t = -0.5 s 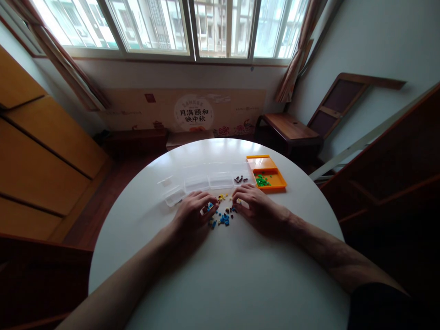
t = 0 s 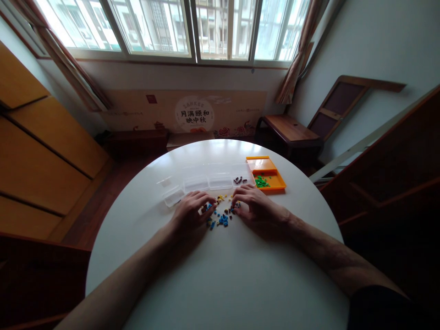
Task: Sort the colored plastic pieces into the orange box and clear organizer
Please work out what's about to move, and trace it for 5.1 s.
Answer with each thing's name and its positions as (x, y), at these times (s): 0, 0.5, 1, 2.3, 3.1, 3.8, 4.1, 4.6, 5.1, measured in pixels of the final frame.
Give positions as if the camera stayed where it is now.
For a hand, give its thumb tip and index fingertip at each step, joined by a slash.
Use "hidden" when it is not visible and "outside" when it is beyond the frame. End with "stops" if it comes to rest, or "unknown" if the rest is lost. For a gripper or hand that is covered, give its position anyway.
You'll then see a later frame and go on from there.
small brown plastic piece: (232, 202) (243, 180) hidden hidden hidden hidden hidden hidden hidden
small brown plastic piece: hidden hidden hidden (227, 209) (239, 184) hidden hidden hidden hidden
small brown plastic piece: hidden hidden hidden hidden hidden (203, 210) (207, 206) (226, 208) (238, 184)
left hand: (215, 206)/(215, 207) (216, 205)/(216, 206) (215, 205)/(216, 206) (223, 220)/(225, 213) (202, 210)/(203, 210) (204, 213)/(205, 212) (206, 207)/(208, 207) (225, 211)/(223, 210) (204, 201)/(206, 200)
right hand: (235, 209)/(233, 208) (245, 181)/(245, 180) (234, 206)/(231, 204) (232, 210)/(228, 206) (242, 185)/(242, 185) (243, 186)/(241, 183) (238, 194)/(234, 190) (227, 212)/(227, 208) (240, 186)/(239, 187)

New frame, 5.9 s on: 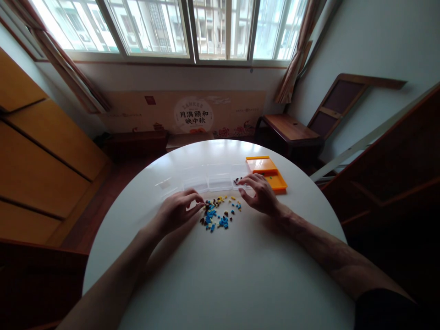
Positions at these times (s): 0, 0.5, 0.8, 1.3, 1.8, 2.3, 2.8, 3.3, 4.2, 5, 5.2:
small brown plastic piece: (205, 204) (224, 208) (227, 210) (237, 189) hidden hidden hidden hidden hidden hidden hidden
small brown plastic piece: hidden hidden hidden hidden (198, 205) (225, 210) (237, 186) hidden hidden hidden hidden
small brown plastic piece: (226, 214) (226, 214) (226, 214) (226, 214) (226, 214) (226, 214) (226, 214) (226, 214) (233, 198) hidden hidden
left hand: (203, 205)/(203, 205) (225, 210)/(223, 213) (226, 210)/(227, 213) (207, 205)/(208, 205) (197, 205)/(197, 208) (225, 211)/(224, 212) (215, 203)/(217, 202) (210, 203)/(212, 203) stops
right hand: (241, 189)/(238, 186) (228, 216)/(227, 208) (229, 213)/(228, 210) (238, 190)/(239, 191) (243, 186)/(241, 183) (227, 216)/(225, 209) (240, 187)/(240, 188) (233, 207)/(232, 204) (233, 198)/(235, 197) (239, 202)/(237, 202) (239, 207)/(237, 207)

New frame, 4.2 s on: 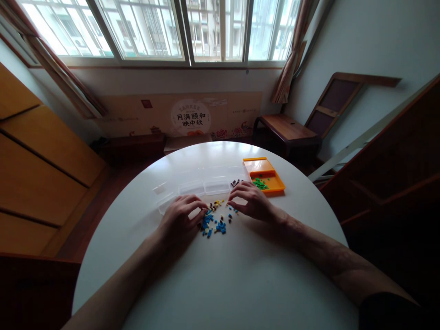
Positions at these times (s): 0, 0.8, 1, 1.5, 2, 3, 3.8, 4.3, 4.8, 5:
small brown plastic piece: (230, 216) (230, 216) (230, 216) (228, 214) (240, 185) hidden hidden hidden hidden hidden
small brown plastic piece: hidden hidden hidden hidden hidden hidden (200, 214) (217, 217) (220, 217) (222, 213)
left hand: (206, 209)/(207, 210) (205, 210)/(207, 210) (204, 210)/(207, 210) (206, 210)/(208, 210) (205, 210)/(207, 211) (202, 212)/(204, 212) (199, 213)/(200, 217) (216, 218)/(215, 217) stops
right hand: (227, 203)/(230, 202) (234, 207)/(232, 207) (235, 212)/(233, 212) (228, 216)/(229, 216) (239, 185)/(239, 186) (228, 216)/(228, 217) (236, 193)/(233, 189) (225, 218)/(224, 214) (224, 219)/(222, 217) (226, 214)/(224, 213)

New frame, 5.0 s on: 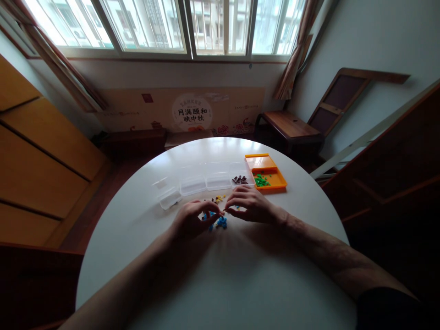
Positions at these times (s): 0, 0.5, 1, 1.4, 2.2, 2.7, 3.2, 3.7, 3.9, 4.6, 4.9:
small brown plastic piece: (224, 210) (243, 179) hidden hidden hidden hidden hidden hidden hidden hidden hidden
small brown plastic piece: hidden hidden (203, 220) (204, 212) (223, 212) (236, 185) hidden hidden hidden hidden hidden
small brown plastic piece: hidden hidden hidden hidden hidden (200, 215) (200, 212) (214, 207) (221, 209) (231, 194) (242, 182)
left hand: (219, 215)/(219, 214) (199, 221)/(200, 220) (202, 223)/(202, 223) (203, 215)/(203, 215) (222, 216)/(222, 214) (198, 212)/(196, 212) (198, 213)/(199, 214) (214, 208)/(213, 211) (221, 209)/(220, 212) (206, 210)/(209, 209) (201, 212)/(203, 211)
right hand: (227, 210)/(226, 210) (244, 181)/(243, 178) (239, 187)/(237, 185) (235, 193)/(233, 191) (226, 215)/(224, 214) (238, 186)/(239, 188) (239, 185)/(239, 186) (226, 214)/(226, 209) (226, 217)/(226, 211) (233, 195)/(234, 196) (242, 183)/(244, 185)

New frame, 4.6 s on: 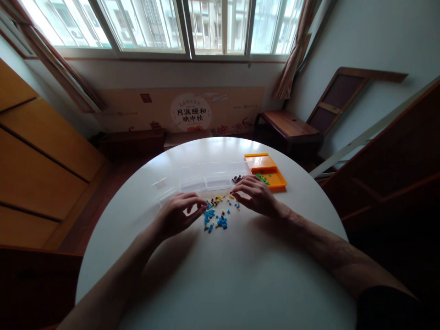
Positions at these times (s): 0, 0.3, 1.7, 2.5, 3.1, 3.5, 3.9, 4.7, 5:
small brown plastic piece: (231, 192) (242, 181) hidden hidden hidden hidden hidden hidden hidden
small brown plastic piece: hidden hidden (216, 206) (232, 189) hidden hidden hidden hidden hidden
small brown plastic piece: hidden hidden hidden hidden (203, 201) (219, 207) (223, 209) (238, 183) hidden
left hand: (207, 209)/(209, 208) (201, 211)/(203, 210) (216, 208)/(217, 209) (204, 206)/(206, 206) (203, 202)/(203, 203) (217, 209)/(217, 208) (221, 212)/(220, 209) (202, 209)/(205, 208) (204, 208)/(205, 208)
right hand: (234, 194)/(234, 195) (242, 182)/(244, 184) (231, 206)/(228, 205) (234, 191)/(234, 192) (239, 186)/(236, 185) (226, 210)/(224, 205) (226, 210)/(224, 208) (239, 186)/(238, 185) (238, 187)/(236, 187)

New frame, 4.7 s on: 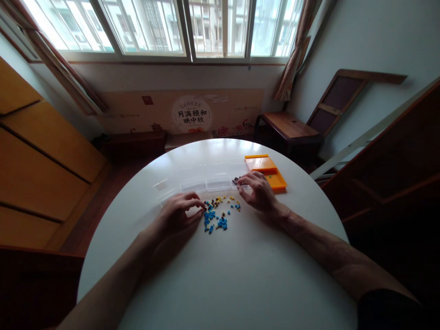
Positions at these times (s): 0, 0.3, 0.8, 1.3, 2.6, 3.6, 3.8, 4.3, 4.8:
small brown plastic piece: hidden (205, 208) (212, 206) (224, 210) hidden hidden hidden hidden hidden
small brown plastic piece: hidden hidden hidden hidden (205, 203) (220, 212) (219, 212) (227, 194) (242, 178)
left hand: (202, 210)/(206, 209) (204, 209)/(206, 209) (211, 207)/(211, 208) (222, 212)/(221, 211) (203, 204)/(203, 204) (220, 213)/(217, 213) (219, 215)/(216, 215) (206, 205)/(206, 205) (201, 203)/(204, 203)
right hand: (239, 187)/(238, 186) (238, 189)/(236, 188) (229, 206)/(226, 203) (226, 212)/(223, 211) (238, 187)/(237, 186) (224, 212)/(222, 212) (222, 212)/(220, 213) (230, 194)/(230, 197) (243, 178)/(242, 179)

